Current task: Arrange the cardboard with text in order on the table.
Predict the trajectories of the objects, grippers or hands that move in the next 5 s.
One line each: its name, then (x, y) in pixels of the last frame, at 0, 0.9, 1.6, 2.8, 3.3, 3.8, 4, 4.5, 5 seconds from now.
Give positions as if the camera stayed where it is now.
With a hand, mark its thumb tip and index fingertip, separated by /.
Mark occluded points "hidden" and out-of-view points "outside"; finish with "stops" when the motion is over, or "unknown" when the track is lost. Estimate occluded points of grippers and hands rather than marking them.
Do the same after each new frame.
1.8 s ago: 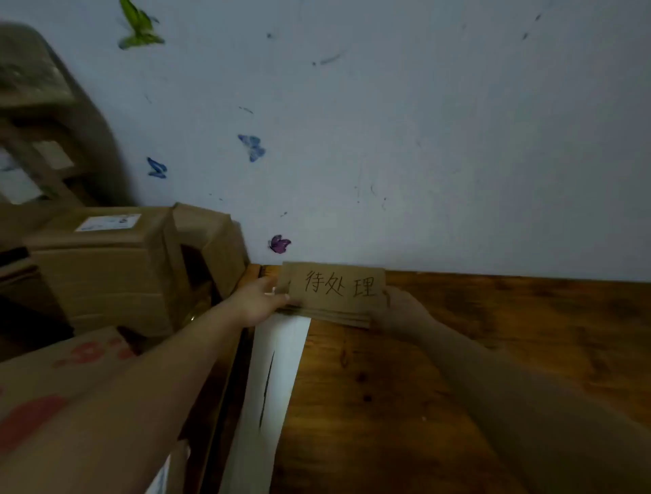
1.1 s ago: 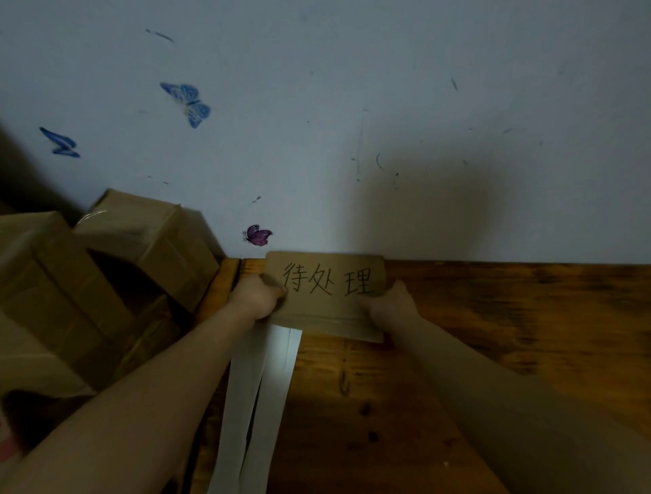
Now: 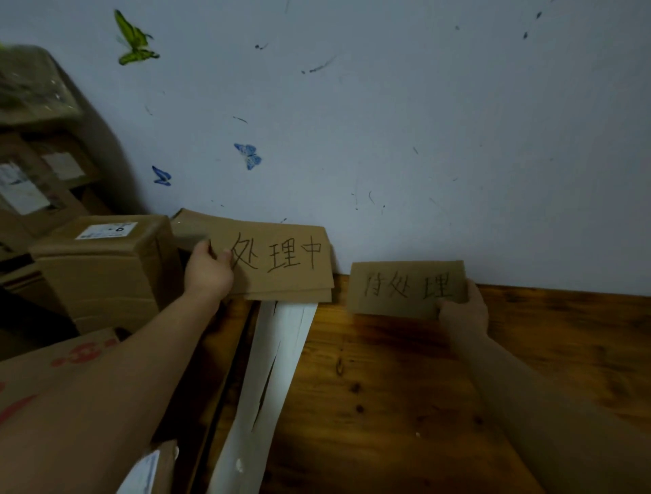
cardboard sign reading 待处理: (407, 289) (375, 297) hidden hidden (363, 294) stops
cardboard sign reading 处理中: (275, 259) (277, 272) (402, 283) (515, 308) (514, 315) stops
cardboard sign reading 已完成: hidden hidden (303, 286) (408, 302) (535, 279) outside outside (640, 318) (630, 319)
cardboard sign reading 异常: hidden hidden hidden hidden (625, 313) outside outside outside outside
left hand: (226, 245)/(219, 238) (228, 262)/(221, 253) (287, 284)/(279, 271) (390, 300)/(367, 289) (470, 282)/(455, 270) (545, 285)/(521, 275) (564, 293)/(539, 284) (562, 317)/(533, 306) outside
right hand: (440, 302)/(458, 278) (362, 287)/(363, 305) (474, 312)/(475, 296) (512, 314)/(507, 300) (645, 312)/(635, 309) outside outside outside outside

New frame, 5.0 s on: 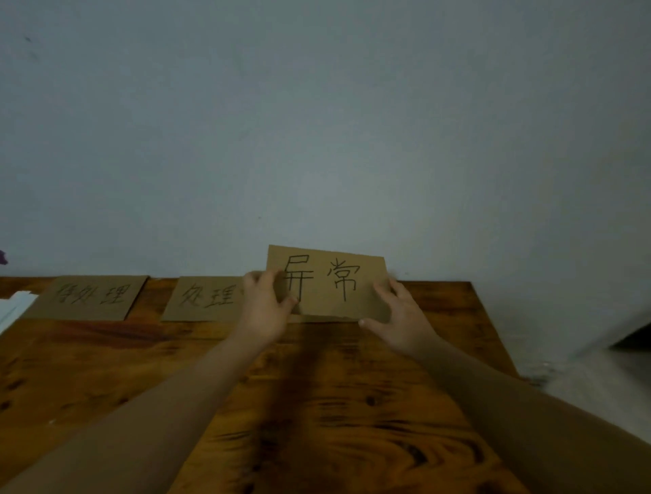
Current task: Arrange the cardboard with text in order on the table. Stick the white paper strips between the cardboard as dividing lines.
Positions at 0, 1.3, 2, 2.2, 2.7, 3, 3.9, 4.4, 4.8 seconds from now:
cardboard sign reading 异常: (328, 283) (438, 302) (400, 314) stops
left hand: (293, 291)/(282, 263) (410, 312)/(391, 285) outside outside outside outside outside outside outside
right hand: (358, 319)/(376, 278) (462, 308)/(466, 290) (54, 428)/(111, 349) outside outside outside outside outside outside

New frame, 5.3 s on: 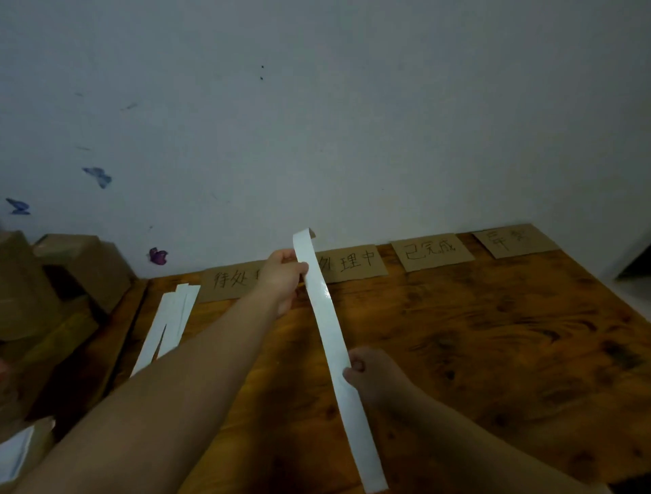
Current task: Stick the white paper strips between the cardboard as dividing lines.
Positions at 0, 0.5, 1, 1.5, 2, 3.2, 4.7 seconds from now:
white paper strip: (337, 351) (305, 359) (309, 356) (303, 385) stops
white paper strip: hidden hidden hidden hidden (121, 462) (294, 428) (434, 339)
left hand: (305, 267)/(302, 254) (297, 313)/(293, 291) (305, 329)/(300, 303) (183, 401)/(166, 377) outside/(115, 486) (281, 355)/(278, 338) (421, 318)/(413, 297)
right hand: (344, 369)/(344, 374) (311, 391)/(308, 366) (315, 395)/(310, 370) (233, 404)/(236, 379) outside (298, 429)/(299, 446) (476, 391)/(451, 363)

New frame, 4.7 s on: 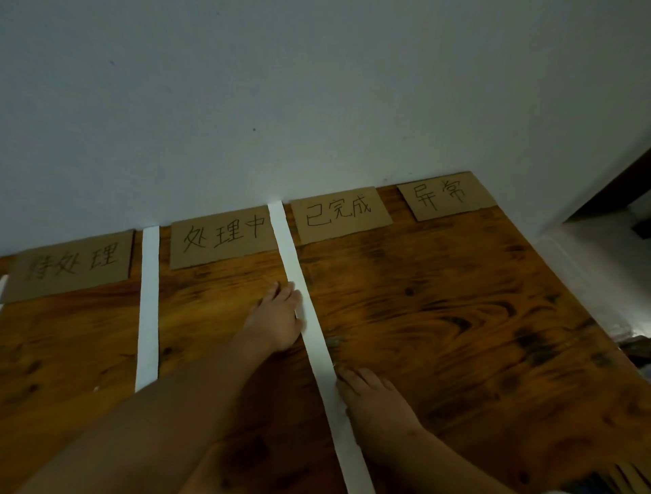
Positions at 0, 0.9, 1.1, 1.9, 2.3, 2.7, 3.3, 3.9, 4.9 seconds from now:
white paper strip: hidden outside outside outside outside outside outside (464, 293) (470, 289)
left hand: (303, 313)/(299, 282) outside outside outside outside outside (311, 351)/(289, 285) (427, 219)/(430, 197) (441, 279)/(426, 245)
right hand: (351, 413)/(329, 372) outside outside outside outside outside outside (478, 342)/(473, 303) (487, 360)/(461, 331)

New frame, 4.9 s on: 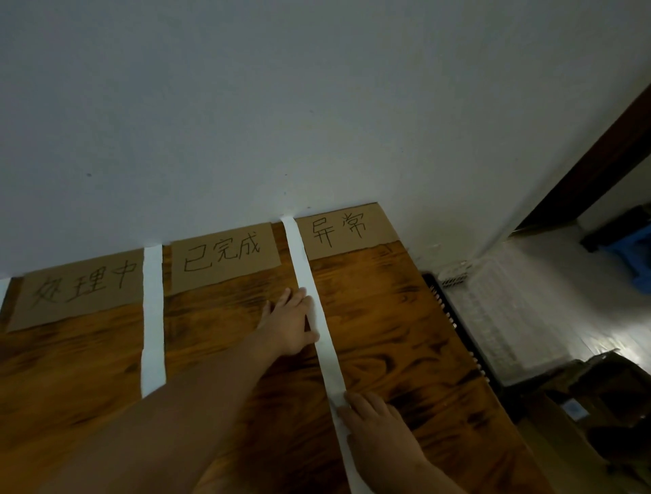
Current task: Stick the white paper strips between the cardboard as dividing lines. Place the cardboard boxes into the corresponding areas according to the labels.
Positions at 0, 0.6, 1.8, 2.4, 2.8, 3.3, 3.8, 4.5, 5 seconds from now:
white paper strip: (325, 351) (280, 350) stops
left hand: (319, 330)/(311, 290) outside outside outside unknown
right hand: (346, 432)/(328, 395) (104, 442)/(113, 391) outside outside unknown

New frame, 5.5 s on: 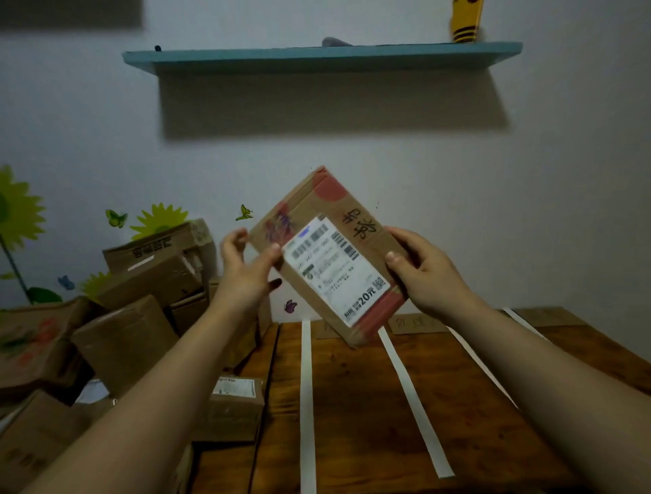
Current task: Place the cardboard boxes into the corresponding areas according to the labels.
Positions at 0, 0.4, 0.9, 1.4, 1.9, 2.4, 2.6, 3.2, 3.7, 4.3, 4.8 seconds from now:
cardboard box with red dots: (331, 257) (353, 262) (642, 296) outside (643, 315) (636, 307) (632, 305) (628, 296) hidden hidden hidden
small taped box with white shipping label: (230, 407) (230, 407) (230, 407) (230, 407) (230, 407) (230, 407) (230, 407) (230, 407) (230, 407) (230, 398) (233, 343)
left hand: (276, 243)/(246, 218) (299, 271)/(285, 244) (563, 319)/(530, 268) (636, 329)/(597, 292) (620, 332)/(597, 313) (607, 332)/(582, 319) (601, 331)/(579, 317) (498, 328)/(464, 313) (333, 443)/(280, 427) (213, 390)/(182, 385) (200, 351)/(196, 334)
right hand: (386, 253)/(378, 227) (395, 271)/(415, 222) outside outside outside (636, 332)/(627, 322) (631, 330)/(623, 322) (532, 313)/(510, 300) (375, 372)/(353, 343) (245, 387)/(250, 377) (251, 340)/(260, 324)

